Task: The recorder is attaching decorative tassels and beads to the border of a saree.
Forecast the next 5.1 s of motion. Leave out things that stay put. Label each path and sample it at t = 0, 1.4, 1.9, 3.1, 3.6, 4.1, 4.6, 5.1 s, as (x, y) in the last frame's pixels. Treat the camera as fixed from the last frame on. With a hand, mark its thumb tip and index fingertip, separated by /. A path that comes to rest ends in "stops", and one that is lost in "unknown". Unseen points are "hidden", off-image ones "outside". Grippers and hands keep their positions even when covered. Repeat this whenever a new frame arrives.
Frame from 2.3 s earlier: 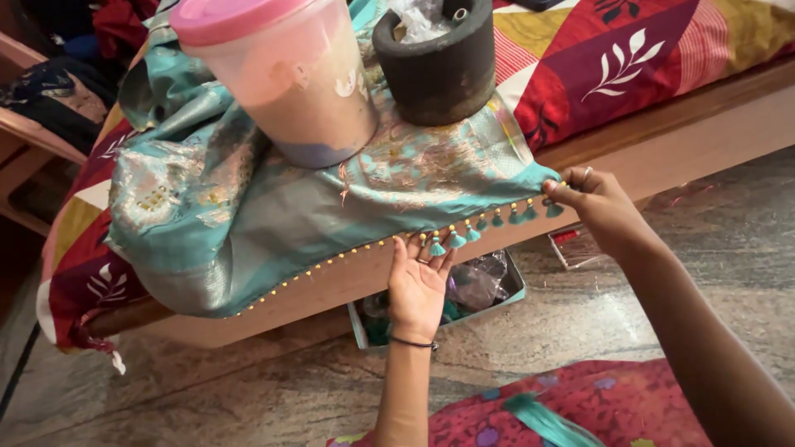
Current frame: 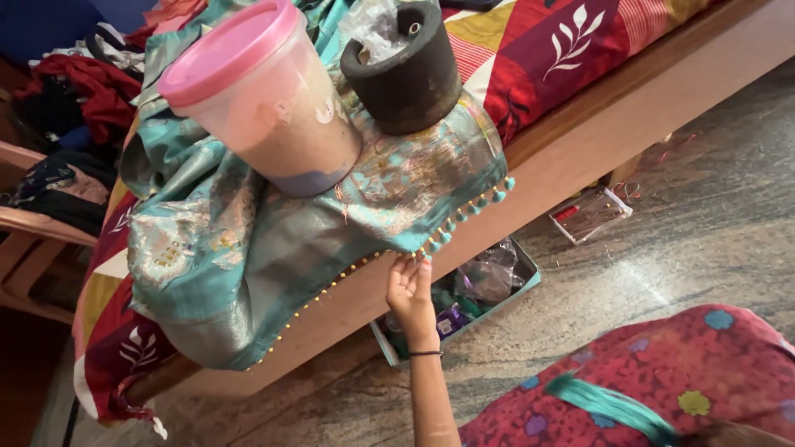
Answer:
turquoise saree with beaded border: (298, 236) (300, 210) (298, 211) (298, 210) (294, 209) (286, 227) (295, 232) (291, 233)
turquoise thread bundle on a needle: hidden (446, 280) hidden hidden (374, 271) (363, 314) (364, 379) (323, 346)
left hand: (424, 263)/(417, 255) (411, 261)/(413, 261) (404, 272)/(403, 270) (402, 271)/(403, 267) (402, 269)/(402, 272) (395, 291)/(390, 285) (402, 280)/(413, 271) (403, 273)/(418, 268)

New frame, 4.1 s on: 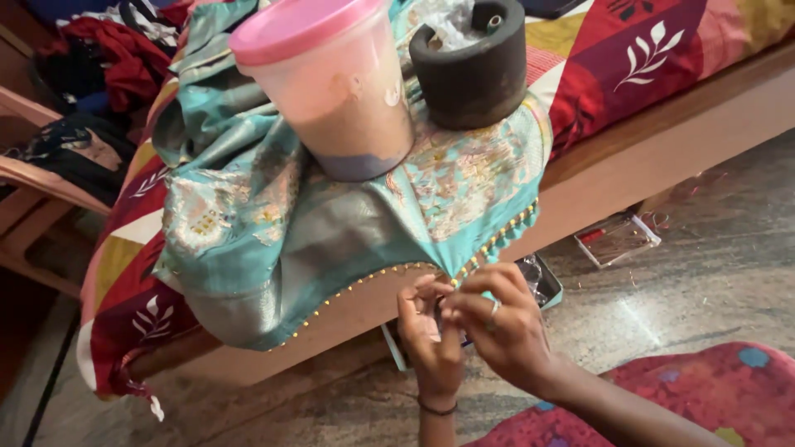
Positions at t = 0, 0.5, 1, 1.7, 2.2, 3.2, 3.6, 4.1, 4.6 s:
turquoise thread bundle on a needle: (492, 325) (498, 351) (479, 325) (489, 326) (459, 330) (447, 253) (442, 247) (443, 244) (440, 232)
left hand: (446, 300)/(441, 293) (448, 289)/(460, 281) (452, 282)/(468, 279) (445, 273)/(459, 264) (441, 274)/(457, 271) (451, 273)/(466, 288) (449, 273)/(463, 289) (451, 277)/(465, 290) (449, 287)/(466, 295)
right hand: (453, 310)/(451, 296) (456, 286)/(441, 275) (459, 271)/(450, 266) (444, 259)/(433, 260) (435, 261)/(425, 251) (428, 148)/(419, 149) (430, 147)/(418, 144) (433, 141)/(422, 138) (435, 113)/(429, 113)

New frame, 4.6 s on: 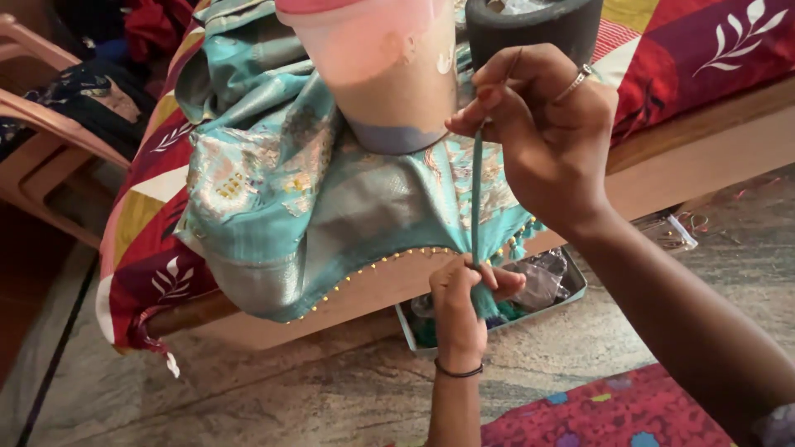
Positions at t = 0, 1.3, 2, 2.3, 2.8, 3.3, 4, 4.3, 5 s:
turquoise thread bundle on a needle: (476, 217) (475, 207) (530, 276) (525, 335) (508, 330) (535, 338) (630, 418) outside outside
left hand: (474, 274)/(491, 285) (476, 282)/(496, 295) (480, 287)/(461, 252) (492, 288)/(480, 293) (492, 289)/(480, 298) (492, 302)/(487, 290) outside (672, 405)/(684, 393) outside
right hand: (491, 89)/(486, 87) (496, 55)/(488, 47) (652, 184)/(637, 176) (561, 422)/(566, 439) (522, 404)/(525, 417) (570, 417)/(573, 432) outside/(640, 435) outside outside

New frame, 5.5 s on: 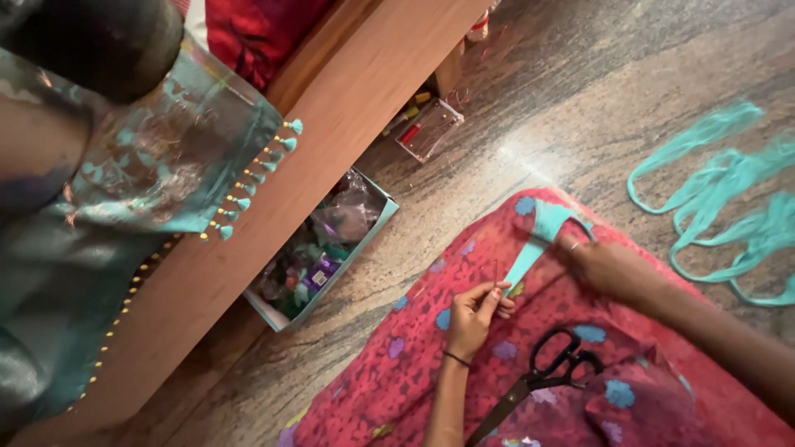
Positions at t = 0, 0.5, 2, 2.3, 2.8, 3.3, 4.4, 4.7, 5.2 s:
turquoise saree with beaded border: (56, 261) (56, 261) (56, 261) (56, 261) (56, 261) (56, 261) (49, 246) (58, 247) (44, 249)
turquoise thread bundle on a needle: (532, 252) (528, 257) (524, 248) (516, 253) (429, 299) (318, 296) (278, 271) (266, 263) (264, 269)
dark brown comb: (554, 246) (558, 241) (586, 187) (573, 198) hidden hidden hidden hidden hidden
left hand: (498, 289)/(510, 285) (494, 293)/(505, 290) (482, 290)/(493, 288) (474, 294)/(484, 291) (400, 296)/(406, 288) (221, 263)/(217, 264) (222, 266)/(224, 265) (235, 279)/(240, 275) (225, 283)/(230, 280)
right hand: (577, 254)/(578, 250) (569, 248)/(568, 234) (594, 236)/(578, 219) (585, 239)/(583, 229) (415, 299)/(399, 278) (335, 259)/(330, 256) (292, 256)/(262, 245) (248, 273)/(248, 268) (234, 278)/(246, 274)

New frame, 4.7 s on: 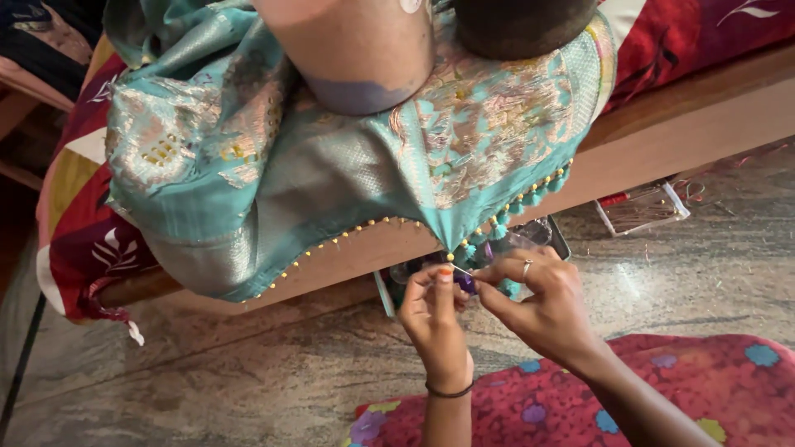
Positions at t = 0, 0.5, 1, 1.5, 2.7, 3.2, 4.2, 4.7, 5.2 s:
turquoise saree with beaded border: (338, 168) (337, 168) (341, 166) (340, 165) (319, 192) (315, 198) (324, 190) (331, 184) (322, 185)
turquoise thread bundle on a needle: (509, 288) (516, 298) hidden hidden (488, 328) (487, 337) (491, 339) (478, 245) (447, 225)
left hand: (446, 274)/(449, 271) (444, 277)/(449, 276) (443, 274)/(447, 272) (445, 274)/(449, 270) (468, 272)/(482, 255) (460, 273)/(480, 263) (454, 263)/(477, 256) (475, 269)/(494, 281) (453, 276)/(466, 278)
right hand: (484, 286)/(485, 281) (477, 288)/(490, 290) (475, 283)/(486, 286) (475, 279)/(484, 282) (480, 269)/(473, 260) (481, 271)/(473, 267) (465, 261)/(454, 253) (488, 132)/(486, 124) (450, 70)/(435, 64)

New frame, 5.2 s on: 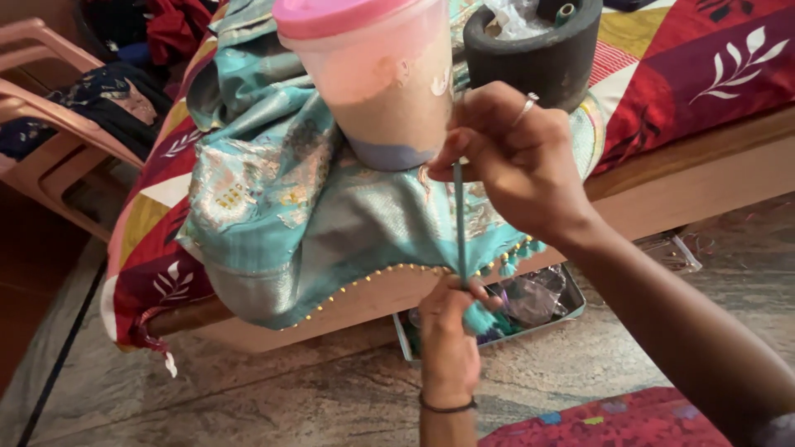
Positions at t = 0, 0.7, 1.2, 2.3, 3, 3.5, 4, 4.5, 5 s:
turquoise thread bundle on a needle: (462, 246) (463, 251) (471, 225) (465, 211) (503, 339) (511, 346) (499, 319) (512, 302) (500, 292)
left hand: (466, 293)/(478, 295) (468, 294)/(488, 295) (478, 290)/(493, 301) (474, 295)/(488, 304) (479, 297)/(467, 290) (491, 306)/(484, 312) (484, 309)/(470, 318) (481, 294)/(488, 291) (494, 300)/(493, 295)
right hand: (465, 131)/(455, 128) (457, 139)/(450, 138) (470, 112)/(469, 104) (468, 93)/(464, 87) (549, 407)/(550, 412) (531, 424)/(523, 414) (492, 292)/(480, 296) (499, 315)/(491, 320) (504, 308)/(491, 306)

